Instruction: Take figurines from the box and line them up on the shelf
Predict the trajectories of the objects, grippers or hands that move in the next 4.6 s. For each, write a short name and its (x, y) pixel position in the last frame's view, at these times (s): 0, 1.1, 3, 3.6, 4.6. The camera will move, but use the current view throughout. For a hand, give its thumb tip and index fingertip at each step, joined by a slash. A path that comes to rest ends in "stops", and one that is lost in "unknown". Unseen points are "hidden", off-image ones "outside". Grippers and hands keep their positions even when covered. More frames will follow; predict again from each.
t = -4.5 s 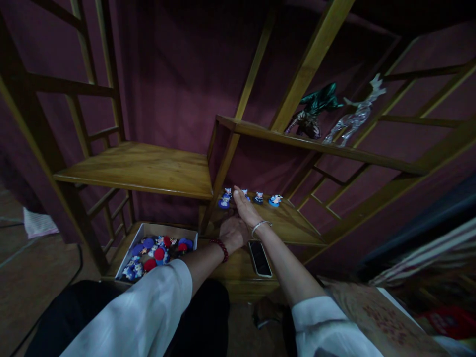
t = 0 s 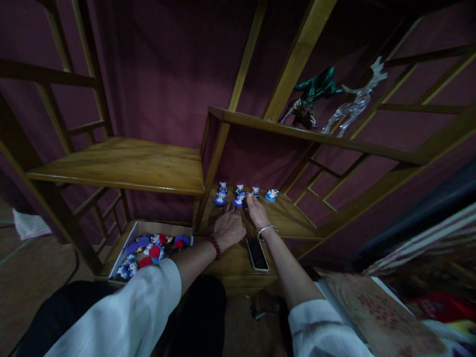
left hand: (242, 222)/(239, 214) (242, 222)/(238, 211) (242, 223)/(240, 212) (241, 228)/(243, 223) (217, 272)/(225, 254)
right hand: (249, 194)/(245, 193) (249, 194)/(244, 193) (253, 194)/(245, 194) (255, 204)/(253, 200) (217, 245)/(216, 236)

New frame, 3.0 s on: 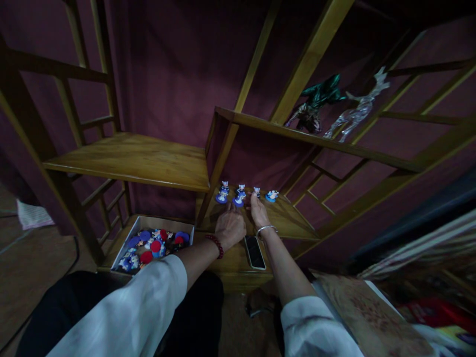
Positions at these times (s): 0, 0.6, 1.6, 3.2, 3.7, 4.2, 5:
left hand: (243, 221)/(241, 211) (242, 226)/(244, 222) (218, 266)/(226, 250) unknown
right hand: (254, 194)/(246, 194) (257, 204)/(254, 200) (219, 240)/(218, 233) (161, 250)/(162, 244) (164, 252)/(162, 246) (161, 259)/(158, 255) (161, 261)/(161, 254)

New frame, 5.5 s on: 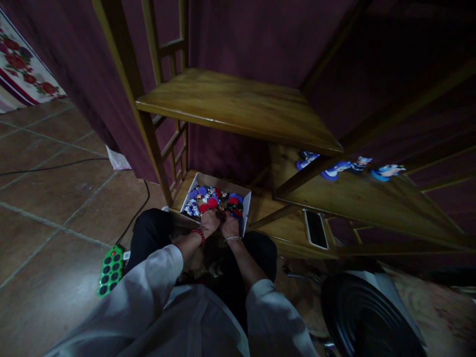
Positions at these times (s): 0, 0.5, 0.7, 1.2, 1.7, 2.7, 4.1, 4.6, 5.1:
left hand: (216, 216)/(218, 213) (215, 216)/(219, 213) (211, 216)/(214, 213) (204, 214)/(204, 211) (193, 211)/(194, 213) (198, 209)/(202, 209) (210, 215)/(213, 215) unknown

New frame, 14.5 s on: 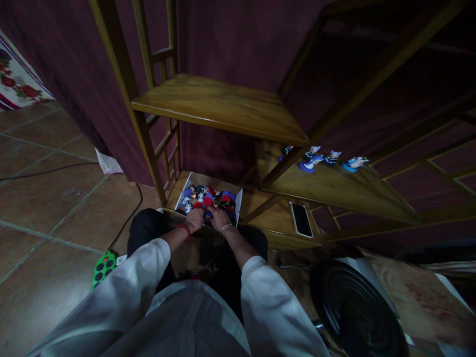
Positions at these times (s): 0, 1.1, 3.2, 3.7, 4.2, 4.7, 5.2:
small white figurine on a purple base: (208, 215) (208, 215) (213, 213) (214, 212) (219, 209) (222, 201) (221, 198)
right hand: (211, 219)/(205, 212) (210, 219)/(205, 212) (212, 217)/(212, 210) (212, 217)/(213, 210) (216, 212)/(217, 207) (221, 203)/(223, 198) (222, 201)/(224, 194)

